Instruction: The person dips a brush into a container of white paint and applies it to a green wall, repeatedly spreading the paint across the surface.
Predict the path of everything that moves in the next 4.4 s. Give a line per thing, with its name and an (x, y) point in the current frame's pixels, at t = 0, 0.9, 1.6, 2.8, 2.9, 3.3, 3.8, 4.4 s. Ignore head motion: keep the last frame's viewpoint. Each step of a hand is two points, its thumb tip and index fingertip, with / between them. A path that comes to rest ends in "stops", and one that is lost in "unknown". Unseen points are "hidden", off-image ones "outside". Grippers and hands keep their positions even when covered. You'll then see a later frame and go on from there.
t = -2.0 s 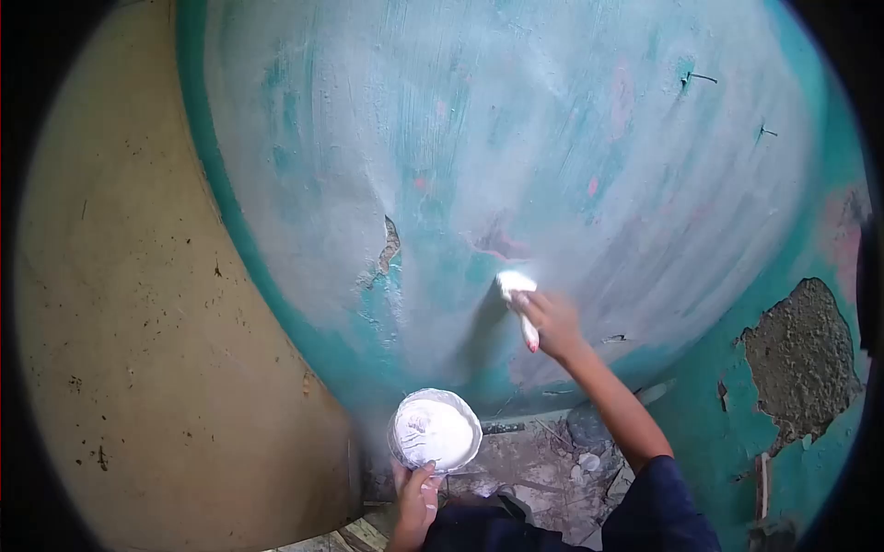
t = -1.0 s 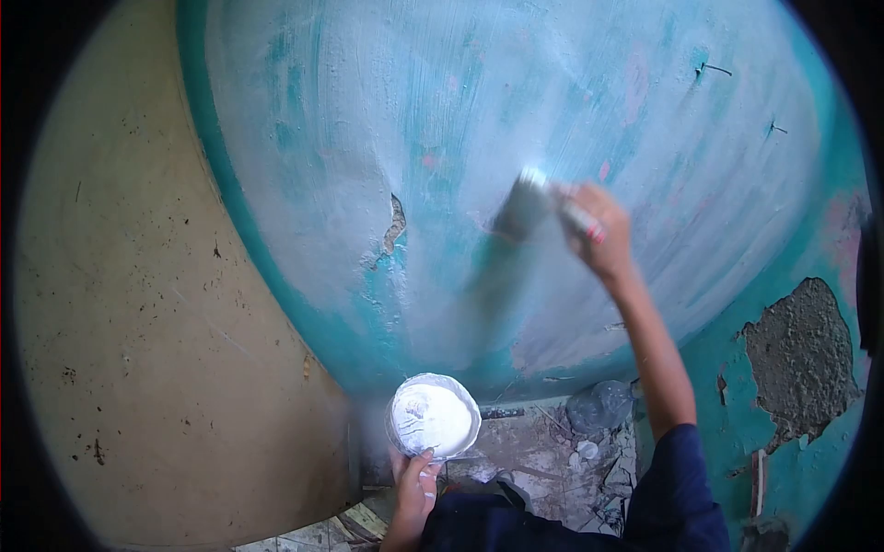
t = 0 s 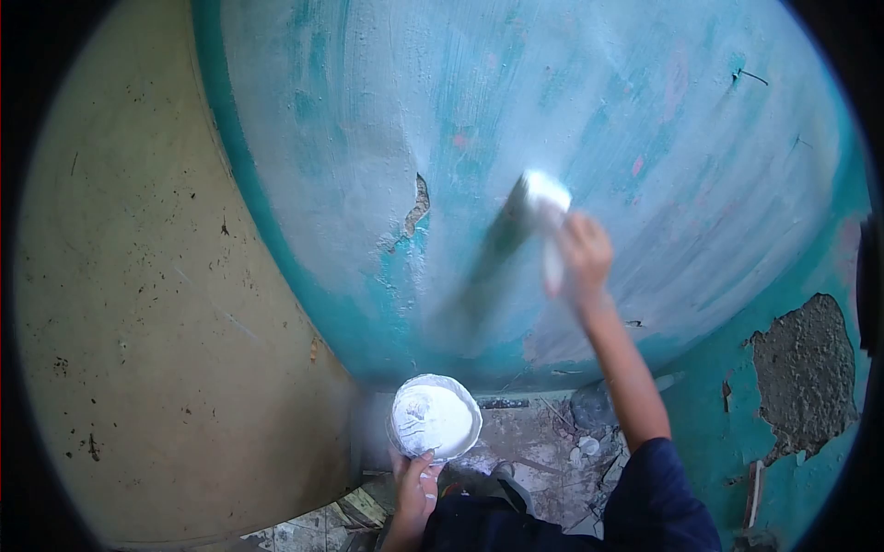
white paintbrush with red-tipped handle: (550, 221) (496, 296) (496, 318) (534, 357) (529, 374) (528, 391) (568, 380) (593, 299)
round container of white paint: (435, 418) (428, 423) (430, 423) (441, 402) (449, 401) (463, 408) (487, 409) (485, 411)
left hand: (429, 457)/(405, 427) (424, 461)/(399, 432) (426, 460)/(400, 431) (438, 447)/(411, 412) (450, 448)/(420, 412) (473, 455)/(434, 417) (494, 454)/(456, 418) (491, 452)/(457, 426)
right hand: (555, 239)/(546, 204) (502, 302)/(493, 281) (500, 325)/(495, 306) (528, 353)/(527, 338) (525, 367)/(525, 356) (525, 388)/(525, 379) (573, 371)/(567, 363) (589, 301)/(587, 280)

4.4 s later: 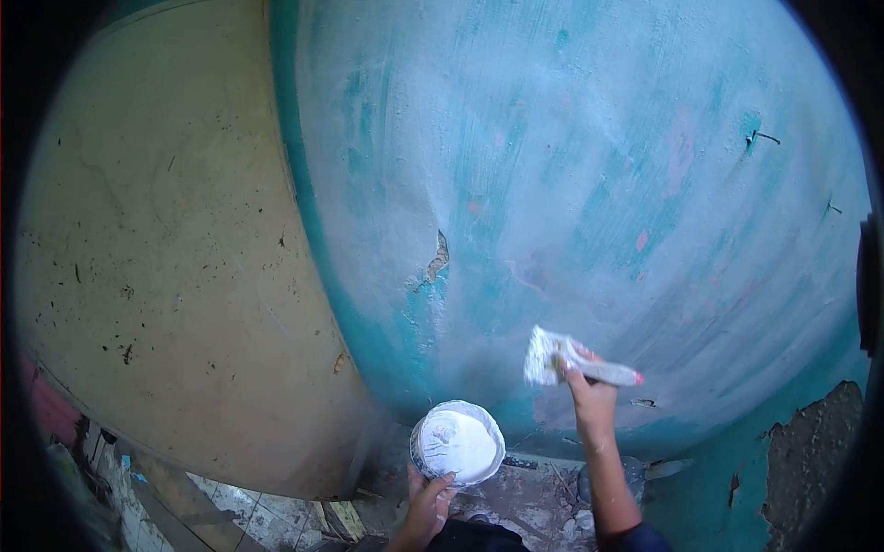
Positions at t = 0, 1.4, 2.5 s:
white paintbrush with red-tipped handle: (572, 363) (452, 319) (518, 44)
round container of white paint: (457, 444) (363, 411) (361, 409)
left hand: (450, 480)/(430, 451) (343, 435)/(356, 430) (343, 431)/(359, 425)
right hand: (565, 364)/(572, 345) (461, 321)/(449, 302) (511, 52)/(506, 48)

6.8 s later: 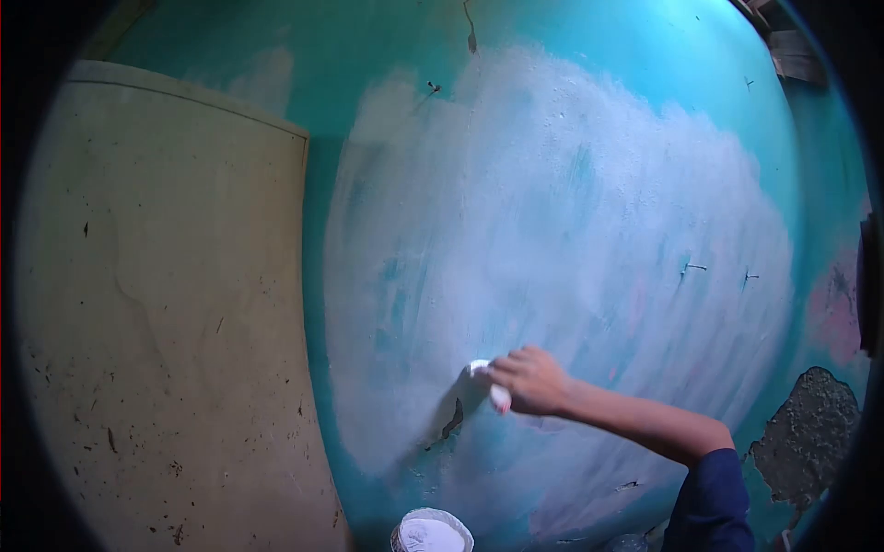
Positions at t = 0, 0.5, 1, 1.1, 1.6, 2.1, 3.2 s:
white paintbrush with red-tipped handle: hidden hidden hidden (595, 110) (482, 441) (496, 358) (464, 541)
round container of white paint: hidden hidden hidden (449, 532) (433, 540) (404, 550) (417, 544)

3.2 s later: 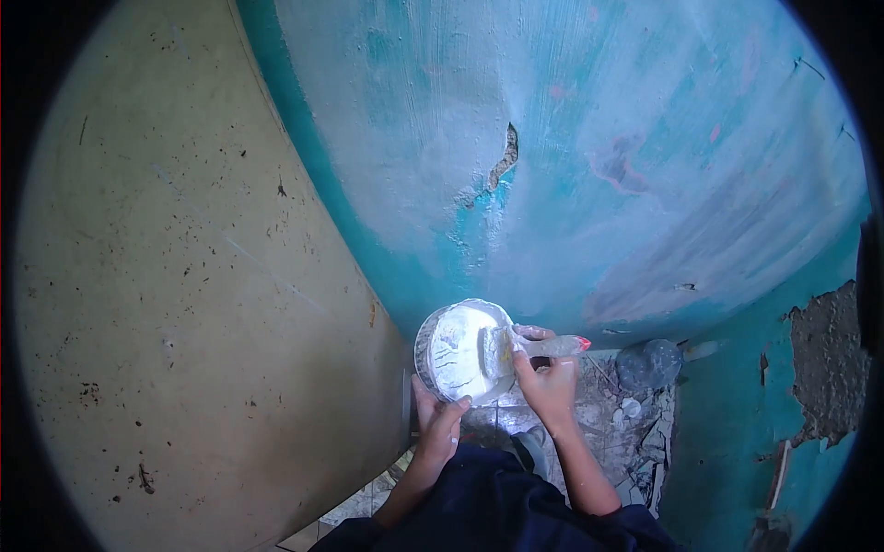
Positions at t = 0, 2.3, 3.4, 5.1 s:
white paintbrush with red-tipped handle: (525, 349) (845, 229) hidden (725, 190)
round container of white paint: (464, 353) hidden hidden (564, 356)
right hand: (519, 353)/(524, 335) (848, 231)/(848, 213) unknown

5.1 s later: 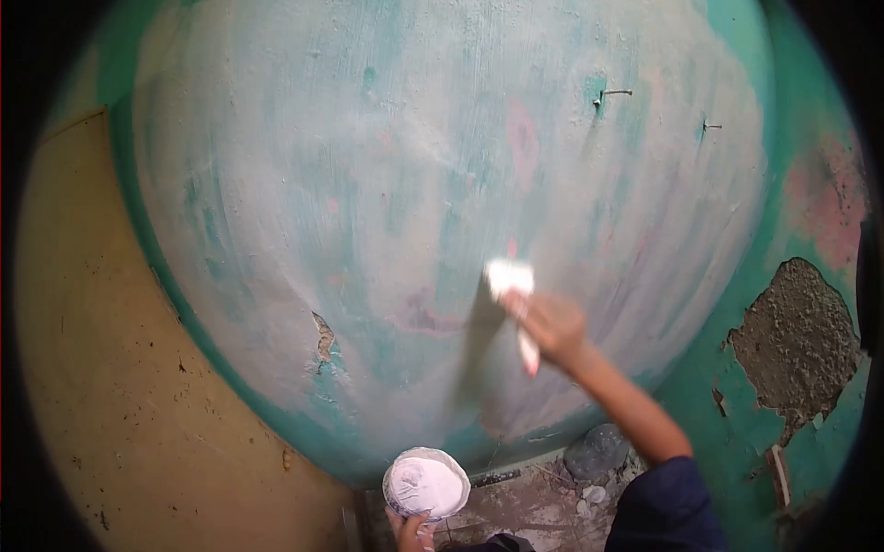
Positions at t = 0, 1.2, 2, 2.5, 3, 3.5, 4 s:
white paintbrush with red-tipped handle: (518, 305) (568, 439) (613, 405) (622, 399) (635, 393) (616, 395) (595, 396)
round container of white paint: (425, 484) (482, 445) (579, 423) (599, 421) (595, 417) (570, 415) (539, 419)
left hand: (424, 520)/(424, 510) (492, 486)/(453, 457) (606, 450)/(566, 442) (621, 444)/(585, 439) (615, 446)/(575, 433) (587, 444)/(553, 430) (555, 448)/(527, 431)
right hand: (524, 317)/(510, 297) (568, 433)/(571, 423) (610, 406)/(609, 398) (622, 397)/(616, 393) (642, 386)/(631, 382) (621, 387)/(612, 385) (599, 386)/(593, 387)

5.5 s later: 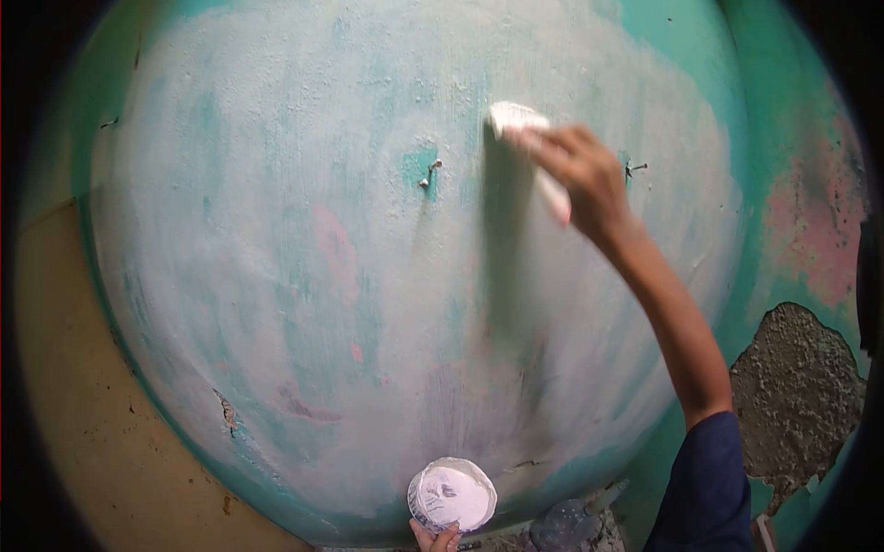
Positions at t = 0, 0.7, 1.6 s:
white paintbrush with red-tipped handle: (532, 149) (528, 172) (497, 372)
round container of white paint: (452, 497) (457, 499) (437, 510)
right hand: (541, 163)/(517, 138) (530, 188)/(520, 168) (505, 365)/(489, 352)

